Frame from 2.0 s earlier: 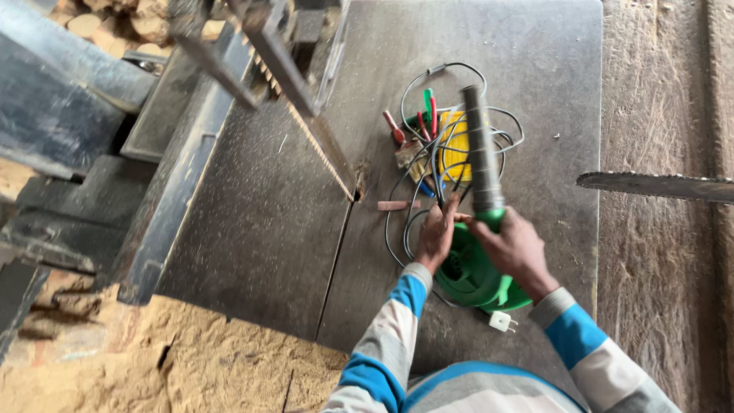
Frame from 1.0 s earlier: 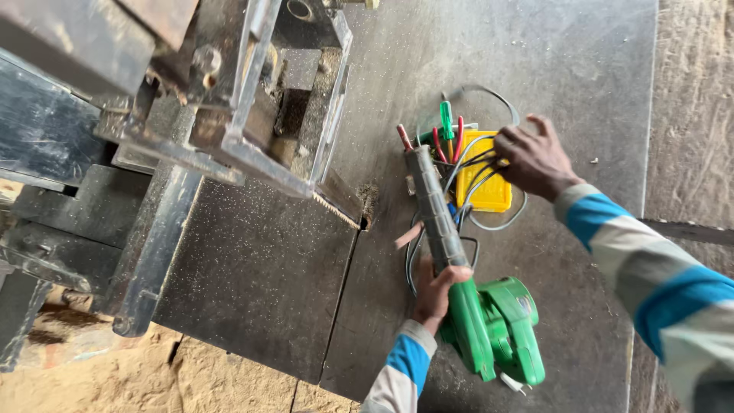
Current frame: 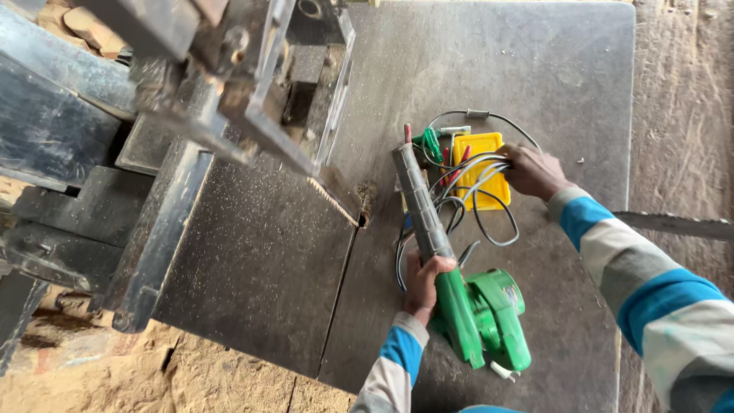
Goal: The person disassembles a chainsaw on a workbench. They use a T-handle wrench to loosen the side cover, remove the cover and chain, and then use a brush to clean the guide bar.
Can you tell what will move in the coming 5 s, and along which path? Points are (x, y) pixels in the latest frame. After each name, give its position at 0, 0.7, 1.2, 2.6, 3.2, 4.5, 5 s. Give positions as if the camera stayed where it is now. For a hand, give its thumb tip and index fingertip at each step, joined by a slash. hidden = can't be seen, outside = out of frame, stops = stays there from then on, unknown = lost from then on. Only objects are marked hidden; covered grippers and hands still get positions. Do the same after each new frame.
green electric blower with cord: (468, 298) (486, 261) (488, 302) (235, 238) (248, 251) stops
red and black chainsaw: (679, 225) (679, 225) (679, 225) (679, 225) (679, 225) outside outside
left hand: (448, 263)/(451, 262) (463, 238)/(463, 238) (456, 270)/(463, 244) (259, 181)/(220, 175) (556, 338)/(554, 316) (718, 254)/(701, 247) (603, 288)/(586, 283)
right hand: (500, 167)/(496, 153) (506, 104)/(511, 91) (587, 156)/(584, 131) (360, 298)/(357, 283) (613, 347)/(607, 332) outside outside

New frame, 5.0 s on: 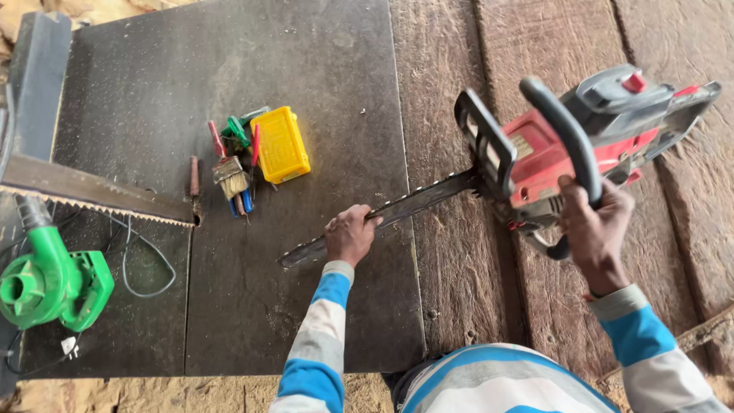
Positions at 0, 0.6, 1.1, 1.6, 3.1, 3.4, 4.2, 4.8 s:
red and black chainsaw: (556, 149) (502, 107) (477, 99) (476, 105) (455, 163) stops
wooden stick: (694, 335) (694, 335) (694, 335) (694, 335) outside outside (297, 211) (223, 221)
left hand: (380, 216)/(371, 216) (389, 237)/(381, 240) (516, 282)/(523, 275) (452, 118)/(417, 90) (501, 132)/(485, 141) (538, 164)/(509, 150) (319, 255)/(319, 257) (264, 197)/(251, 191)
right hand: (569, 176)/(566, 190) (547, 132)/(550, 137) (516, 268)/(517, 250) (565, 319)/(565, 307) (672, 316)/(729, 307) (728, 291)/outside (373, 274)/(372, 263) (328, 227)/(330, 222)

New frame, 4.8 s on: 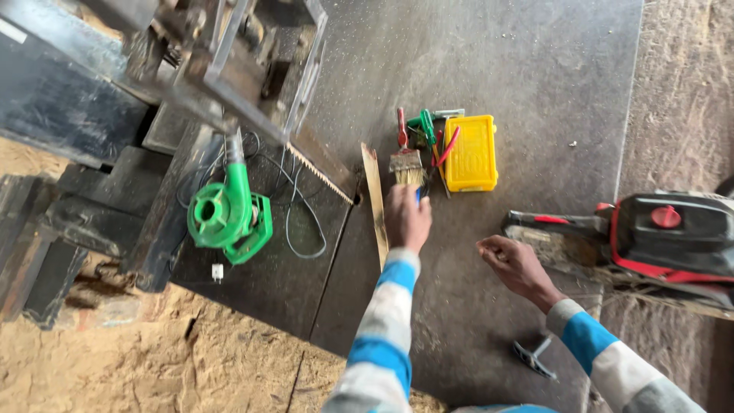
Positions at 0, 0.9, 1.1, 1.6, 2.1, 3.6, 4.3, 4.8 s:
metal T-handle wrench: (448, 115) (448, 115) (448, 115) (448, 115) (448, 115) (580, 265) (726, 323) (721, 322)
red-handled pliers: (444, 149) (406, 149) stops
blue-handled pliers: (419, 193) (419, 193) (419, 193) (419, 193) (431, 206) (424, 199) stops
left hand: (428, 199)/(417, 188) (396, 171)/(376, 156) (383, 201)/(378, 194) (421, 199)/(399, 180) (430, 191)/(417, 195) (617, 283)/(617, 279) (725, 321)/(722, 328) (722, 316)/(714, 322)
right hand: (484, 252)/(483, 245) (471, 252)/(467, 245) (471, 249)/(468, 243) (466, 258)/(464, 252) (464, 246)/(461, 240) (661, 324)/(634, 311) outside outside

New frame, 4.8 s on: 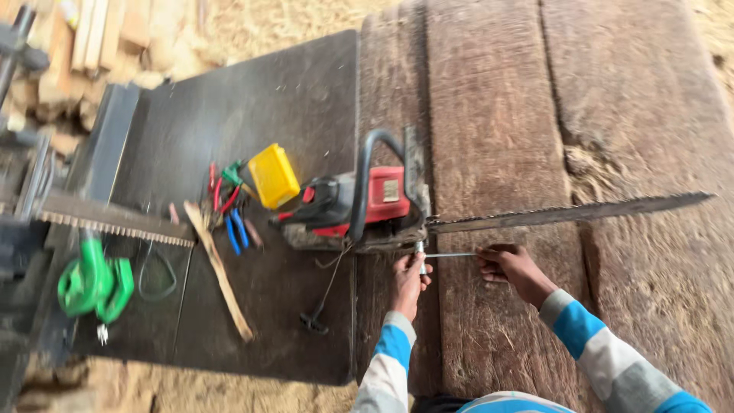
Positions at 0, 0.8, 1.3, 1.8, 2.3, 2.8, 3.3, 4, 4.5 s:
metal T-handle wrench: (436, 256) (438, 252) (444, 265) (449, 263) (441, 254) (414, 241) (410, 243) (408, 250) (412, 249)
left hand: (422, 252)/(426, 257) (423, 249)/(425, 253) (434, 255)/(441, 275) (444, 261)/(440, 260) (438, 252)/(449, 262) (429, 251)/(441, 238) (427, 240)/(424, 241) (421, 246)/(419, 243) (424, 250)/(422, 245)
right hand: (482, 246)/(478, 252) (471, 249)/(469, 258) (470, 262)/(482, 269) (466, 259)/(486, 268) (463, 250)/(491, 265) (398, 257)/(419, 263) (421, 285)/(428, 278) (472, 269)/(468, 263) outside/(712, 162)

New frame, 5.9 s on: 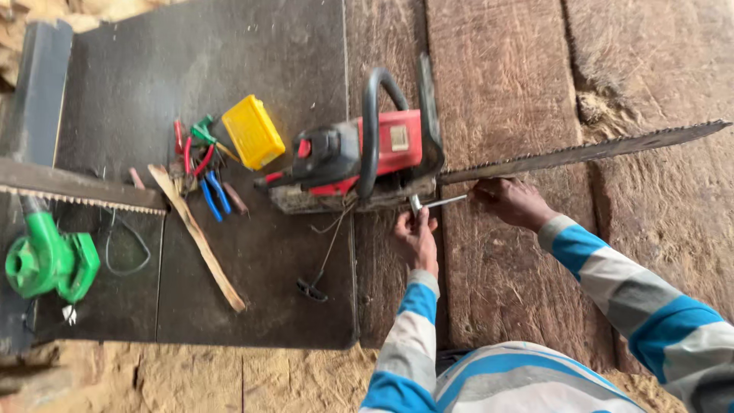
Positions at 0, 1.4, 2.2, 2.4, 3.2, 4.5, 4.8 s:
metal T-handle wrench: (430, 204) (444, 222) (416, 206) (425, 211) (419, 222) (394, 219) (455, 203)
left hand: (424, 211)/(424, 212) (441, 209)/(444, 219) (442, 207)/(442, 202) (423, 217)/(439, 207) (428, 221)/(425, 225) (390, 165)/(364, 103) (391, 163)/(365, 103)
right hand: (474, 201)/(479, 196) (451, 213)/(467, 193) (375, 229)/(382, 227) (362, 254)/(367, 242) (429, 241)/(430, 216) (409, 222)/(407, 208) (443, 200)/(440, 204)

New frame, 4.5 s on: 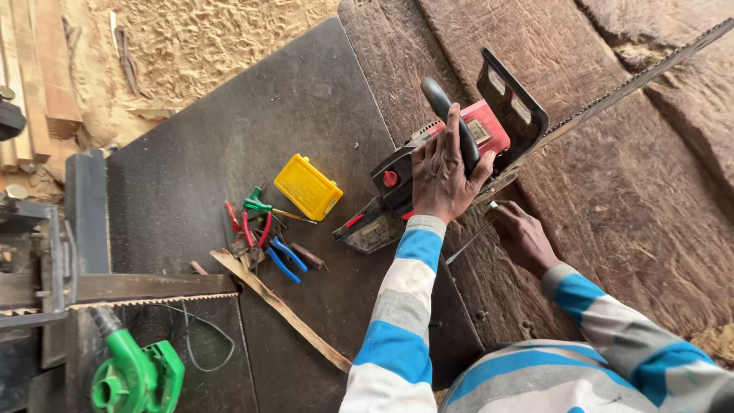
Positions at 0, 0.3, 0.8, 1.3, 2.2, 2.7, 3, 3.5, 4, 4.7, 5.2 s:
metal T-handle wrench: (482, 226) (539, 191) (540, 180) (543, 171) (507, 192) (513, 204) (535, 185) (536, 180) (539, 184) (504, 191) (530, 182)
right hand: (498, 224)/(493, 210) (525, 192)/(521, 198) (531, 178)/(528, 176) (520, 176)/(526, 173) (518, 193)/(527, 182) (526, 205)/(533, 193) (533, 193)/(523, 197) (532, 184)/(511, 191) (533, 182)/(529, 186) (515, 199)/(514, 184) (522, 190)/(518, 193)

